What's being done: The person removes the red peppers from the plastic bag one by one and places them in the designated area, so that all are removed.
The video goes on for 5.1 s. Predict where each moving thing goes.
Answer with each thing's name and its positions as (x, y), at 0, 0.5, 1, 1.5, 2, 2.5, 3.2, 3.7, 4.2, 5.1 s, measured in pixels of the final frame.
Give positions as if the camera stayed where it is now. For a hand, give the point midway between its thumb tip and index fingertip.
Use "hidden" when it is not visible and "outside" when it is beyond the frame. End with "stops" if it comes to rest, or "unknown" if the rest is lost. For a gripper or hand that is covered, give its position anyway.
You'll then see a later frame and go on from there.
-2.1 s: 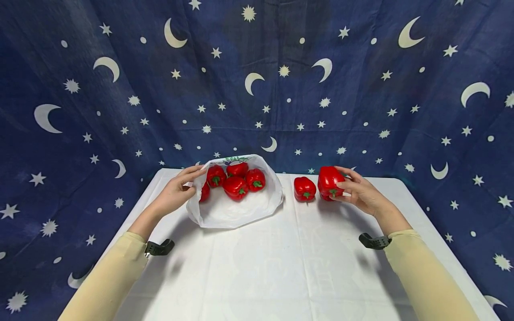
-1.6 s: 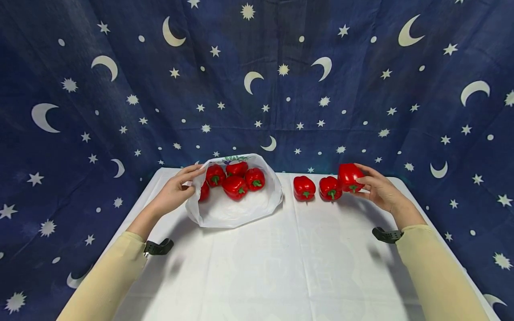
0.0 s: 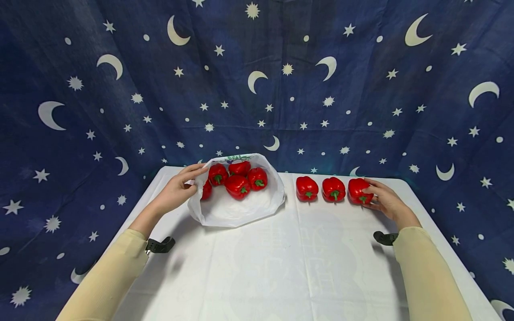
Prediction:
right hand: (368, 184) (368, 184) (372, 184) (379, 180) (382, 168) (342, 162) (282, 188) (260, 188) (247, 185) (240, 182)

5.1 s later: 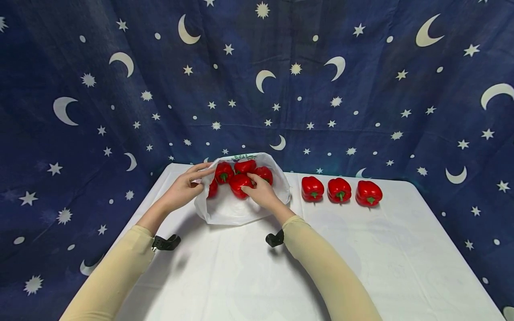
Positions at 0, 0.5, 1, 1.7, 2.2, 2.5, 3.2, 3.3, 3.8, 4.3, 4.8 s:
red bell pepper: (241, 185) (240, 187) (238, 194) (237, 198) (238, 199) (237, 201) (238, 201) (238, 200) (242, 198) (254, 196) (285, 190)
right hand: (246, 180) (245, 180) (244, 186) (240, 189) (238, 191) (237, 192) (237, 195) (237, 195) (242, 192) (254, 191) (289, 184)

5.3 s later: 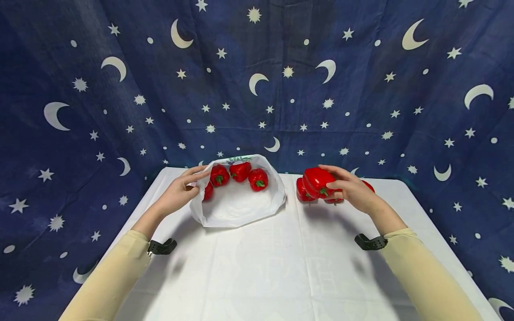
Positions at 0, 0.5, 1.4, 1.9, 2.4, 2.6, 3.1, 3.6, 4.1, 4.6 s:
red bell pepper: (319, 183) (355, 181) (393, 186) (392, 194) stops
right hand: (325, 175) (363, 173) (399, 178) (399, 187) (398, 189) (398, 190) (400, 189) (406, 183) (393, 172) (359, 169)

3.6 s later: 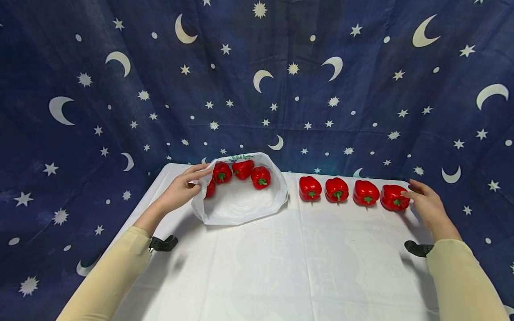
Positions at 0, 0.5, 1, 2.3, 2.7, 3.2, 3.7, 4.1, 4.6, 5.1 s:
red bell pepper: (260, 177) (260, 177) (260, 177) (260, 177) (260, 177) (261, 178) (260, 178) (260, 178) (257, 184) (252, 191)
right hand: (413, 185) (399, 173) (364, 170) (276, 187) (261, 185) (263, 176) (264, 169) (264, 169) (259, 176) (255, 183)

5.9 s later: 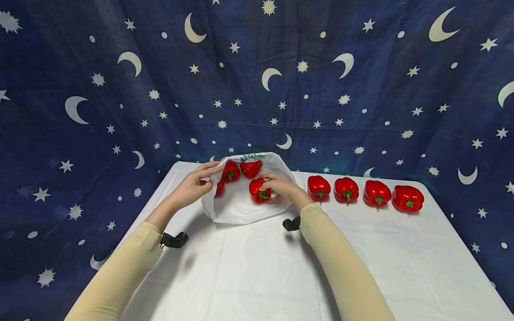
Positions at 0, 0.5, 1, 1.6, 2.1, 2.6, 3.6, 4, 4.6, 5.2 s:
red bell pepper: (259, 191) (259, 191) (259, 190) (271, 192) (299, 202) (314, 212) (320, 219) stops
right hand: (261, 184) (260, 185) (259, 185) (273, 187) (302, 196) (318, 206) (324, 211) stops

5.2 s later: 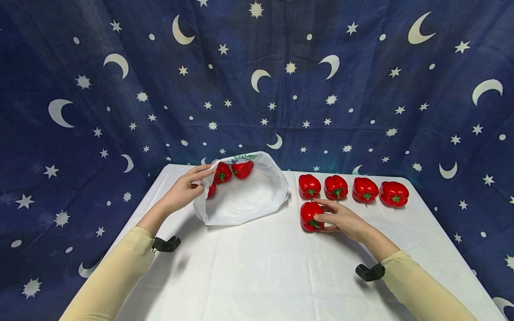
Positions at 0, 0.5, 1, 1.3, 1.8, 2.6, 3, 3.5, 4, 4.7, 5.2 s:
right hand: (317, 209) (322, 208) (330, 203) (331, 194) (294, 190) (238, 189) (228, 186) (220, 186) (219, 181) (211, 180) (210, 179)

